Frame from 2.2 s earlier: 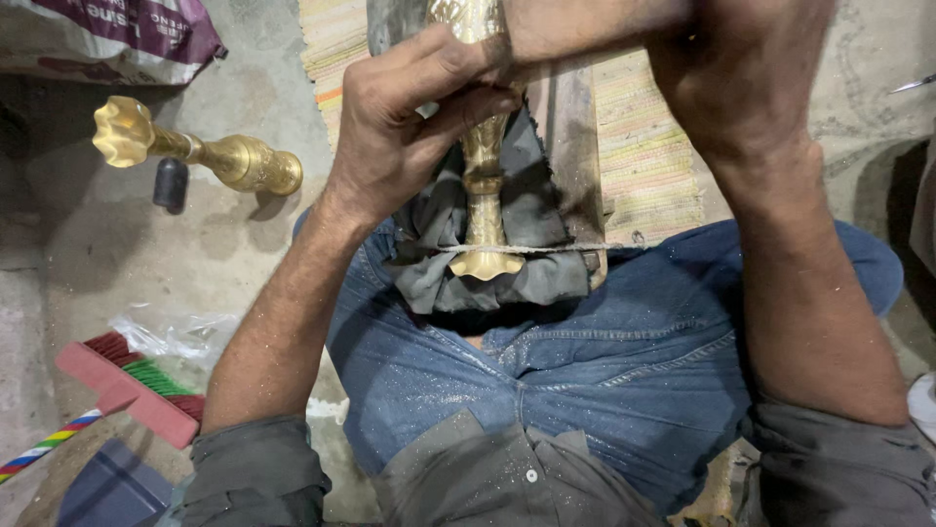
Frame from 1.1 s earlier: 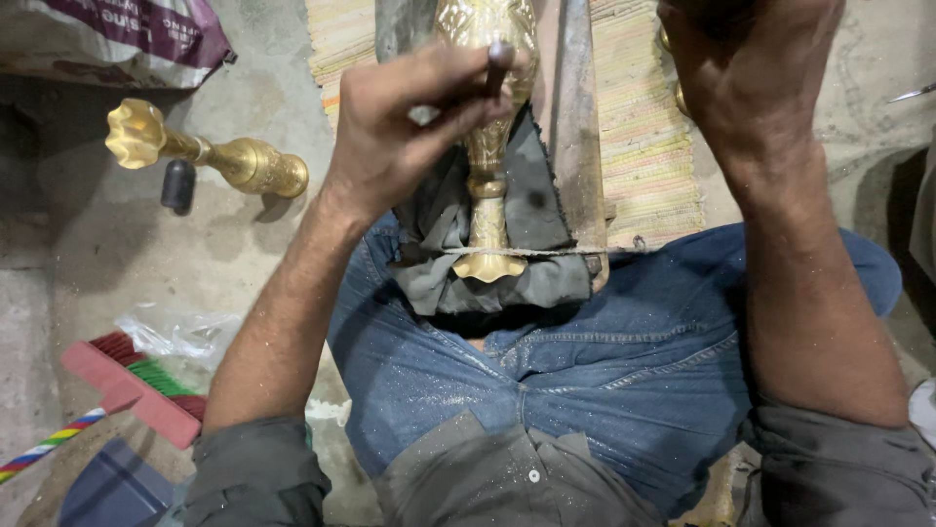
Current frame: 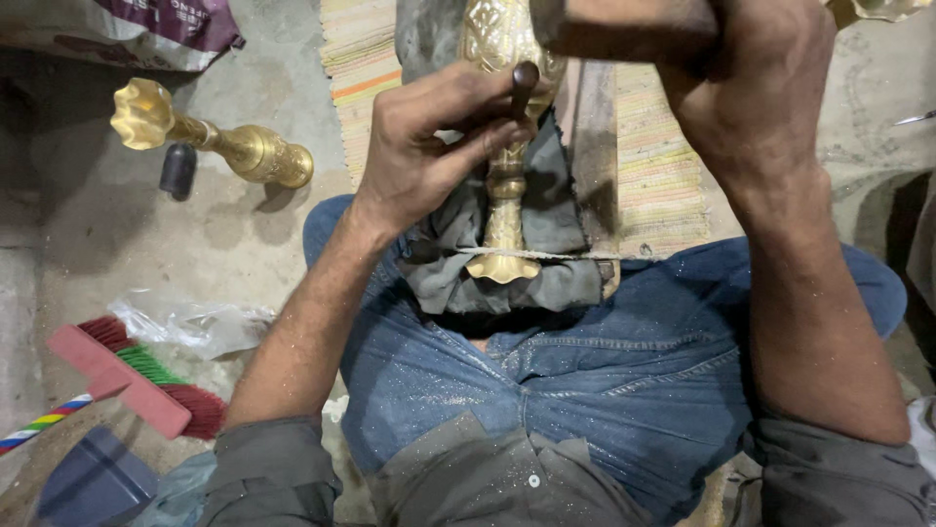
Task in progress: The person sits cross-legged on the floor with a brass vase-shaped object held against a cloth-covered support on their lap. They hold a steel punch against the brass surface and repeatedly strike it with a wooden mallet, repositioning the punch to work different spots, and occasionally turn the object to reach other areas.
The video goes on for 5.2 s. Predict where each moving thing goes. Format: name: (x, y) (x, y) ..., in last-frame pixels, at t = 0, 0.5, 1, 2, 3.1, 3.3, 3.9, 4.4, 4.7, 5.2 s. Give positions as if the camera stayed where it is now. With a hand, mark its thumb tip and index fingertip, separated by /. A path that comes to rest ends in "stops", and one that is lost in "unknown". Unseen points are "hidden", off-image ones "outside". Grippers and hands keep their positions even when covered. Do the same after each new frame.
engraved brass vase: (506, 149) (509, 124) (508, 162) stops
steel punch: (521, 91) (476, 82) (556, 79) stops
wooden mallet: (629, 29) (588, 12) (683, 22) (704, 43) (684, 50) (688, 48) (708, 46) (650, 45) (711, 45) (717, 47)
left hand: (511, 131)/(521, 80) (499, 119)/(493, 67) (549, 131)/(552, 71) (547, 135)/(547, 80) (550, 133)/(553, 74) (551, 132)/(553, 75) (550, 133)/(548, 75) stops
right hand: (664, 45)/(690, 16) (530, 66)/outside (648, 50)/(687, 5) (672, 37)/(703, 47) (666, 37)/(694, 74) (669, 37)/(690, 68) (678, 36)/(701, 53) (674, 50)/(683, 69) (662, 44)/(696, 75) (695, 41)/(708, 72)

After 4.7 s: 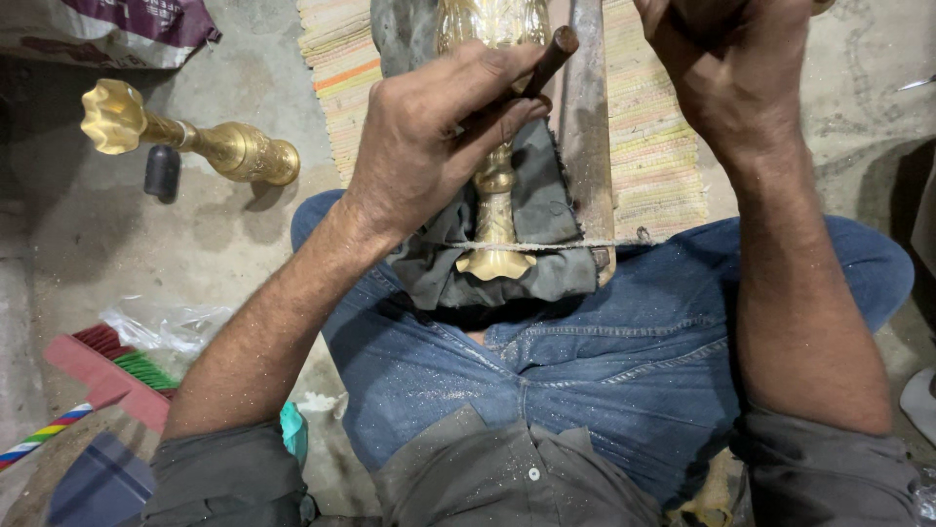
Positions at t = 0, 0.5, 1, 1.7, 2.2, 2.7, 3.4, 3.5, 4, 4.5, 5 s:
steel punch: (548, 63) (545, 66) (546, 60) (542, 62) (542, 61) (535, 58) (529, 56) (527, 68) (526, 72) (524, 53) (521, 50)
wooden mallet: (705, 15) (711, 17) (707, 23) (680, 10) (727, 18) (670, 23) (665, 6) (643, 15) (639, 24) outside (756, 1)
left hand: (529, 119)/(532, 61) (532, 122)/(531, 56) (535, 117)/(527, 60) (528, 113)/(524, 58) (532, 113)/(527, 54) (529, 107)/(519, 47) (526, 108)/(517, 46) (525, 109)/(521, 47) (526, 107)/(520, 42) (523, 107)/(514, 44) (521, 108)/(514, 50)
right hand: (653, 16)/(690, 48) (688, 11)/(702, 44) (687, 17)/(700, 38) (709, 17)/(705, 32) (701, 18)/(710, 40) (681, 32)/(699, 29) (713, 35)/(724, 16) (720, 38)/(731, 15) (713, 48)/(719, 3) (748, 20)/(745, 8) (713, 39)/(727, 15)

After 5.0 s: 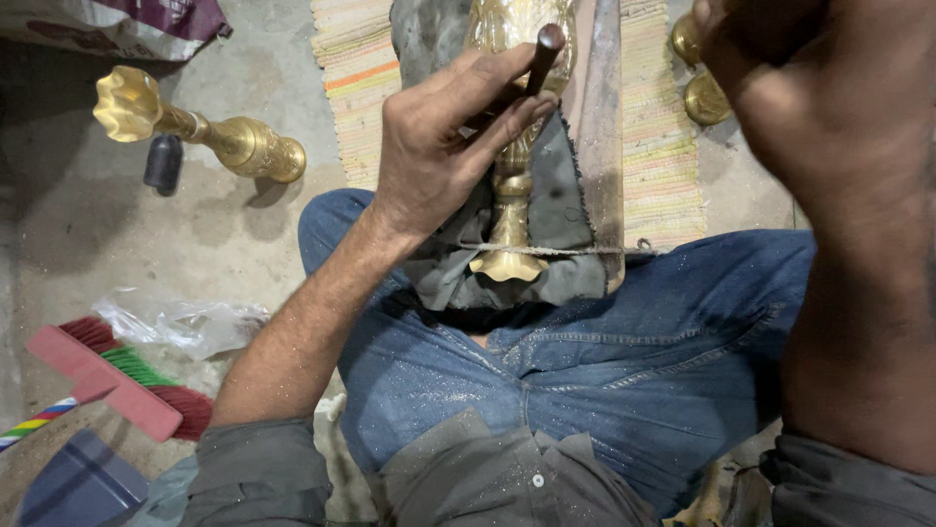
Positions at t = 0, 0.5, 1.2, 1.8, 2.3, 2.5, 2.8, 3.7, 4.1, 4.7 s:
engraved brass vase: (513, 149) (513, 149) (519, 104) (522, 174) stops
steel punch: (543, 60) (537, 62) (494, 94) (545, 78) (538, 84) (531, 106) (536, 82) (528, 93) (525, 101) (527, 82)
wooden mallet: (768, 26) (689, 11) (604, 1) hidden hidden hidden hidden (584, 35) (561, 45) (571, 30)
left hand: (538, 116)/(536, 60) (533, 110)/(526, 59) (525, 123)/(509, 73) (540, 121)/(530, 72) (537, 127)/(528, 76) (541, 125)/(535, 77) (537, 123)/(530, 72) (533, 123)/(525, 69) (530, 125)/(525, 76) (529, 125)/(518, 72)
right hand: (725, 60)/(740, 38) (686, 60)/(723, 16) (548, 68)/outside unknown

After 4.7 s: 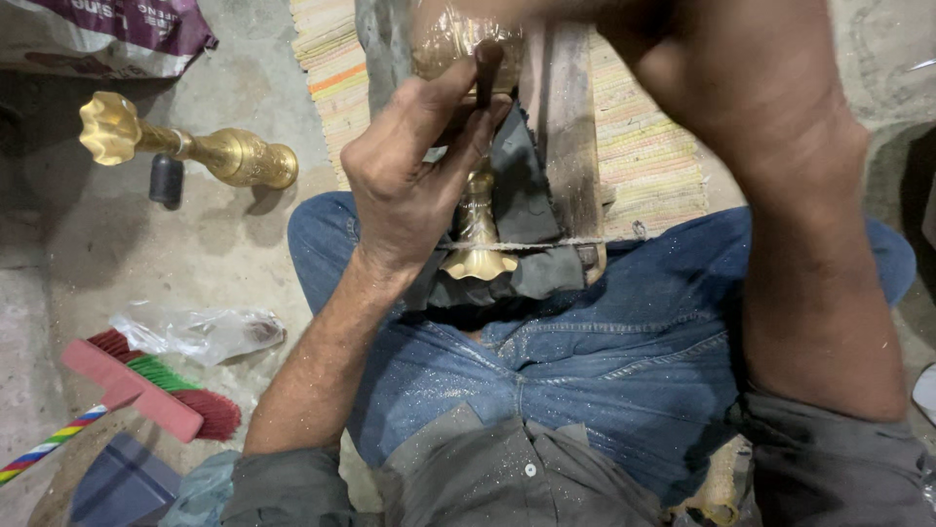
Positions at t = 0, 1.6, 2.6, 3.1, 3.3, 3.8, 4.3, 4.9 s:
steel punch: (486, 73) (479, 76) (476, 81) (474, 76) (476, 82) (472, 76) (471, 93) (466, 94)
wooden mallet: (534, 12) (530, 16) (535, 19) (663, 17) (669, 17) (575, 12) (540, 34) (536, 23)
left hand: (494, 117)/(474, 64) (491, 118)/(475, 76) (490, 121)/(471, 72) (484, 120)/(464, 69) (490, 123)/(471, 75) (490, 119)/(469, 76) (481, 121)/(459, 71) (474, 114)/(454, 71)
right hand: (640, 24)/(659, 10) (647, 17)/(662, 8) (657, 23)/(672, 27) (660, 19)/(668, 21) (658, 14)/(671, 12) (655, 15)/outside (668, 19)/(678, 8) outside

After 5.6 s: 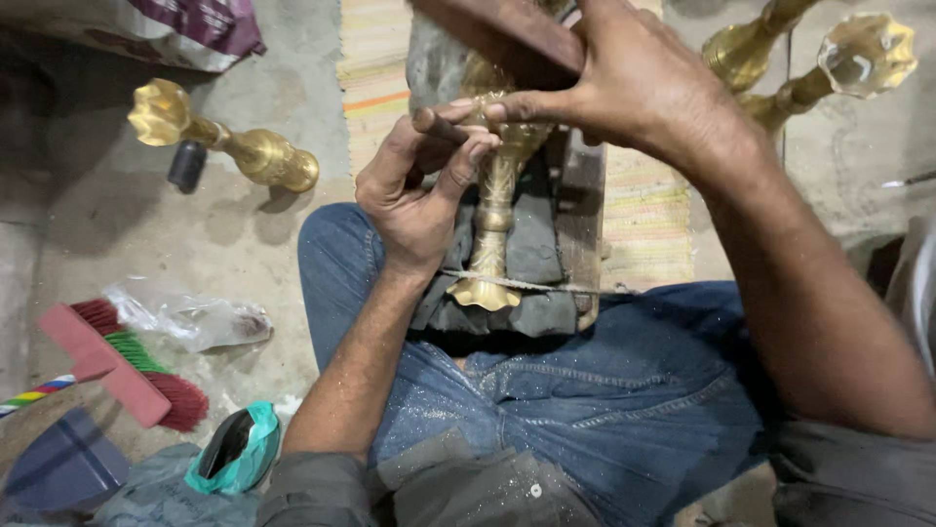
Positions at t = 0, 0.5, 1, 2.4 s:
engraved brass vase: (507, 146) (500, 103) (496, 199) (496, 199)
steel punch: (443, 129) (499, 143) (506, 141) (523, 126)
wooden mallet: (505, 35) (599, 47) (605, 89) (675, 56)
left hand: (479, 148)/(455, 111) (521, 158)/(512, 117) (514, 155)/(506, 120) (524, 153)/(522, 106)
right hand: (520, 116)/(569, 27) (569, 98)/(610, 15) (681, 78)/(681, 70) (695, 59)/(704, 54)

